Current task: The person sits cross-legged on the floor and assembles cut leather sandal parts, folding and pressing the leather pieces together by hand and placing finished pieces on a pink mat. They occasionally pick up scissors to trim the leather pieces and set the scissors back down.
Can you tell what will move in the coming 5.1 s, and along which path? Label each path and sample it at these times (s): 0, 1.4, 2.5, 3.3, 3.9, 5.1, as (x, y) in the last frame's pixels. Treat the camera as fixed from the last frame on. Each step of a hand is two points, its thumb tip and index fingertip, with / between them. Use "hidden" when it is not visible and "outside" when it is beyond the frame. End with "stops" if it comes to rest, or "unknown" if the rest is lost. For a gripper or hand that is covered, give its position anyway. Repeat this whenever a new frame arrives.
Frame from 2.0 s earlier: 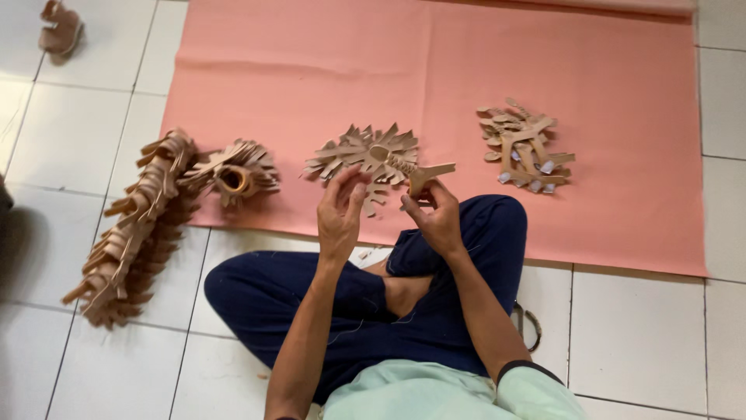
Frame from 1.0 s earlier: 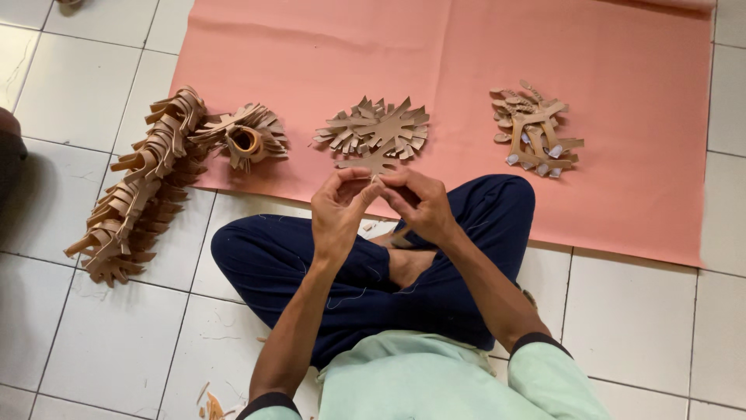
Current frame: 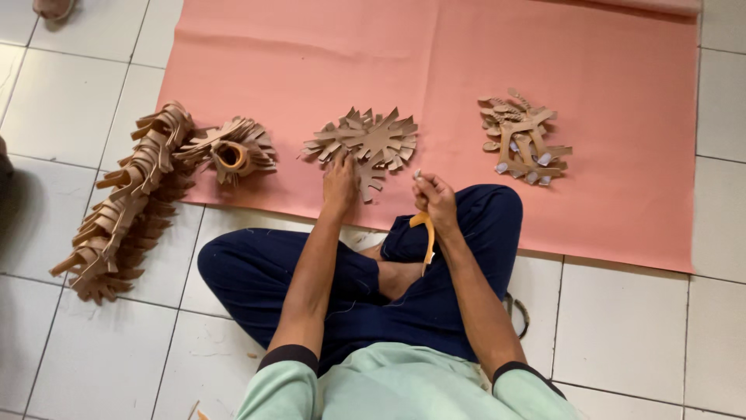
tan leather T-strap: (424, 224) (406, 316) (355, 276) (393, 312) (358, 301) (337, 271)
fringed leather sandal upper: (365, 177) (344, 209) (336, 224) (358, 210) (353, 207) (331, 207)
left hand: (362, 160)/(353, 135) (333, 274)/(329, 248) (331, 266)/(331, 256) (330, 268)/(329, 249) (330, 271)/(326, 253) (333, 278)/(311, 262)
right hand: (416, 171)/(412, 172) (352, 268)/(350, 260) (342, 264)/(345, 257) (338, 271)/(349, 258) (340, 269)/(342, 265) (341, 271)/(337, 260)

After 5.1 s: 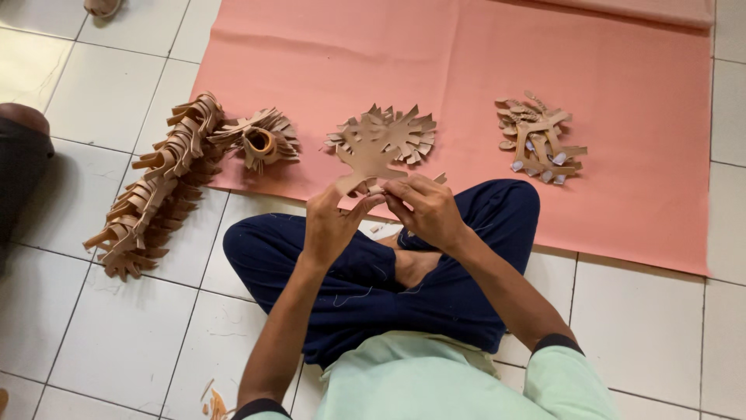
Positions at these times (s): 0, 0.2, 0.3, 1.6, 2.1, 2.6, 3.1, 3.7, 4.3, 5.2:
tan leather T-strap: (385, 194) (379, 197) (379, 197) (384, 234) (399, 261) (411, 251) (411, 257) (395, 251) (375, 258) (399, 239)
fringed leather sandal upper: (368, 162) (372, 168) (372, 167) (364, 171) (372, 196) (385, 203) (395, 205) (372, 203) (366, 193) (364, 189)
left hand: (382, 198)/(364, 181) (377, 202)/(364, 185) (377, 202)/(365, 185) (365, 198)/(364, 186) (372, 209)/(369, 206) (376, 206)/(375, 204) (380, 208)/(383, 205) (367, 205)/(365, 203) (375, 203)/(373, 199) (365, 165)/(364, 170)
right hand: (386, 198)/(385, 185) (381, 203)/(381, 192) (381, 203)/(381, 191) (369, 208)/(367, 186) (374, 216)/(376, 202) (389, 215)/(389, 204) (391, 216)/(388, 206) (380, 216)/(375, 201) (377, 209)/(377, 195) (370, 199)/(370, 187)

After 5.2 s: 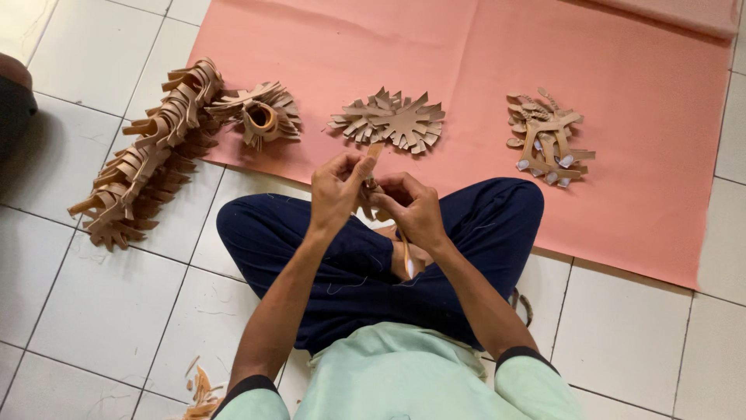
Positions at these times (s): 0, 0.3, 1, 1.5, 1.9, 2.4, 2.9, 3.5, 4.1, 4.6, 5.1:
tan leather T-strap: (402, 243) (395, 208) (373, 197) (378, 195) (373, 219) (375, 193) (410, 203) (406, 199) (393, 203) (342, 190) (375, 199)
fringed leather sandal upper: (369, 187) (366, 153) (361, 167) (359, 164) (353, 189) (368, 220) (396, 176) (402, 170) (386, 177) (328, 165) (360, 171)
black metal scissors: (520, 307) (520, 307) (520, 307) (520, 307) (520, 307) (520, 307) (514, 310) (495, 274) (443, 238) (377, 196) (342, 158)
left hand: (373, 162)/(371, 166) (385, 205)/(386, 178) (358, 193)/(365, 185) (361, 196)/(365, 187) (353, 201)/(360, 197) (367, 205)/(380, 195) (401, 193)/(395, 189) (401, 202)/(397, 199) (386, 205)/(383, 198) (350, 179)/(355, 203) (345, 178)/(370, 193)
right hand: (375, 198)/(376, 185) (398, 163)/(393, 160) (388, 182)/(381, 175) (378, 192)/(375, 180) (378, 206)/(377, 196) (403, 204)/(404, 194) (502, 310)/(523, 295) (471, 284)/(498, 262) (430, 257)/(453, 231) (370, 192)/(377, 176) (368, 171)/(364, 163)

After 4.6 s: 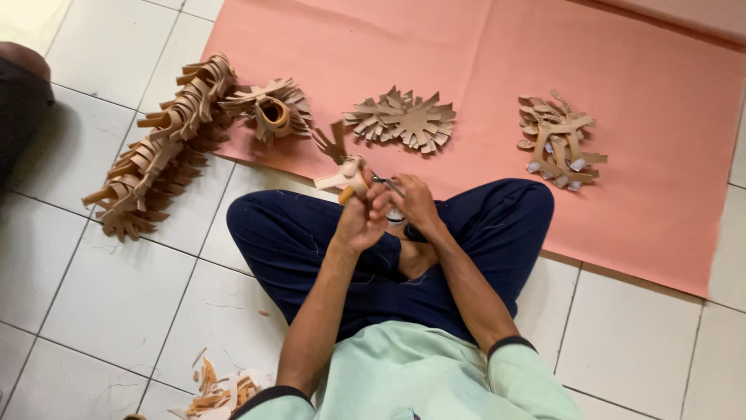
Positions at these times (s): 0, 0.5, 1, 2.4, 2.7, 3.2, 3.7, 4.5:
tan leather T-strap: (352, 187) (387, 199) (385, 200) (270, 110) (259, 116) stops
fringed leather sandal upper: (339, 161) (372, 171) (367, 171) (262, 85) (254, 90) stops
black metal scissors: (389, 190) (357, 151) (357, 151) (361, 167) (364, 174) (369, 186) stops
tan leather T-strap: (552, 129) (552, 129) (552, 129) (552, 129) (552, 129) (552, 129) (552, 129) (422, 176)
left hand: (364, 172)/(368, 196) (360, 171)/(384, 187) (357, 179)/(365, 174) (223, 59)/(208, 59) (268, 95)/(265, 92) (370, 188)/(367, 184) (381, 157)/(379, 155) (457, 105)/(454, 99)
right hand: (383, 187)/(389, 171) (382, 165)/(379, 156) (381, 186)/(376, 175) (353, 155)/(357, 148) (353, 164)/(359, 151) (383, 210)/(385, 190) (489, 112)/(501, 102) (453, 127)/(456, 115)

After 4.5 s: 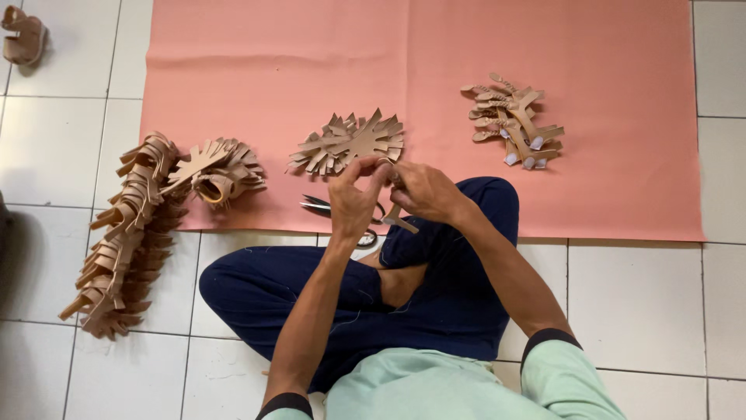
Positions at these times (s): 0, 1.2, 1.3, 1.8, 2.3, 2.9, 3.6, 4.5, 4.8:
tan leather T-strap: (395, 208) (397, 220) (391, 215) (402, 198) (397, 207) (396, 266) (404, 279) (358, 229) (355, 233)
fringed leather sandal upper: (340, 145) (340, 145) (340, 145) (349, 133) (335, 146) (318, 205) (327, 233) (339, 223) (327, 239)
left hand: (387, 169)/(383, 160) (394, 163)/(387, 152) (395, 166)/(392, 158) (378, 108)/(367, 86) (331, 160)/(326, 157) (324, 262)/(318, 242) (333, 270)/(321, 259) (334, 281)/(323, 267) (333, 290)/(323, 272)
right hand: (393, 187)/(393, 171) (397, 173)/(396, 161) (398, 175)/(395, 167) (418, 146)/(417, 147) (397, 161)/(398, 157) (363, 256)/(356, 248) (348, 270)/(346, 264) (344, 281)/(351, 267) (341, 294)/(347, 281)

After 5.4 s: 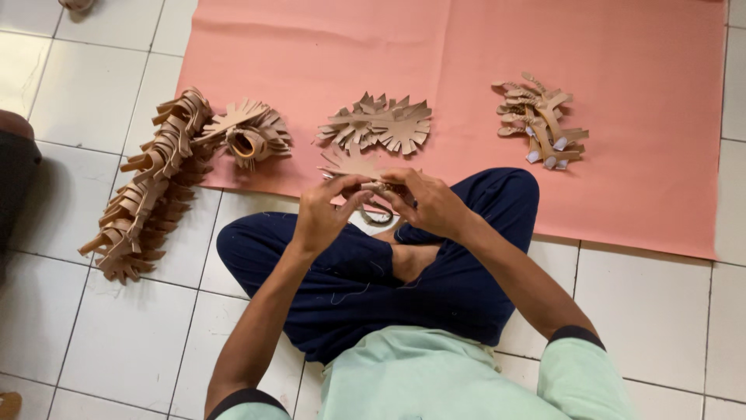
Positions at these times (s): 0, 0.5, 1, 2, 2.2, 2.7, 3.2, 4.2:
tan leather T-strap: (382, 190) (424, 243) (430, 244) (389, 195) (381, 186) (381, 187) (414, 248) (418, 253)
fringed leather sandal upper: (358, 167) (363, 184) (376, 176) (367, 187) (363, 177) (361, 171) (358, 175) (359, 185)
left hand: (368, 195)/(367, 177) (380, 210)/(376, 194) (381, 203)/(384, 185) (383, 196)/(374, 192) (363, 184)/(365, 182) (369, 183)/(366, 173) (371, 200)/(366, 184) (373, 203)/(372, 187)
right hand: (385, 199)/(388, 180) (391, 207)/(388, 192) (391, 203)/(390, 189) (374, 200)/(377, 182) (380, 192)/(379, 165) (374, 198)/(385, 175) (384, 196)/(385, 183) (385, 201)/(383, 184)

